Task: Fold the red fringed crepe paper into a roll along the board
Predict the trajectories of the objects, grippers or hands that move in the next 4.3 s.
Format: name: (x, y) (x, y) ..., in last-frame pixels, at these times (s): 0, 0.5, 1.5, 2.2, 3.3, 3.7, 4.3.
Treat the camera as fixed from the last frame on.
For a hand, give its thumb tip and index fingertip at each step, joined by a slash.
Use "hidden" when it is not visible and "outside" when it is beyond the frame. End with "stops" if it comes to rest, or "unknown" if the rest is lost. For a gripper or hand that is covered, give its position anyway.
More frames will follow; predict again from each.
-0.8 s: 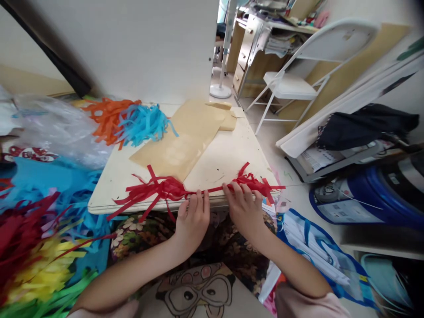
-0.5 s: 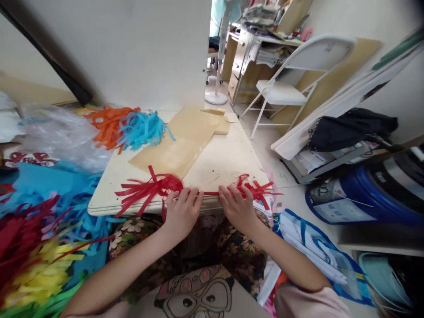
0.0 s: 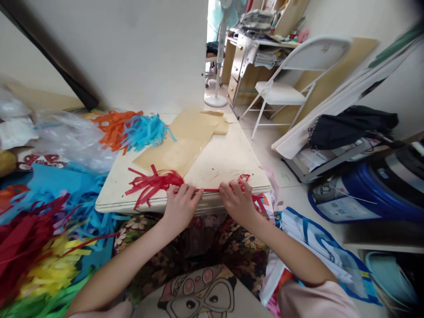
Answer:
red fringed crepe paper: (210, 190) (210, 245) (211, 246) (208, 240) (223, 252) (233, 263) (230, 253)
left hand: (197, 196)/(202, 190) (199, 247)/(208, 248) (205, 221)/(213, 209) (212, 214)/(207, 212) (211, 220)/(208, 224) (203, 248)/(202, 249) (199, 241)/(201, 231)
right hand: (225, 192)/(221, 190) (225, 249)/(227, 247) (213, 221)/(215, 217) (210, 217)/(209, 214) (214, 230)/(218, 231) (216, 249)/(219, 252) (217, 239)/(217, 243)

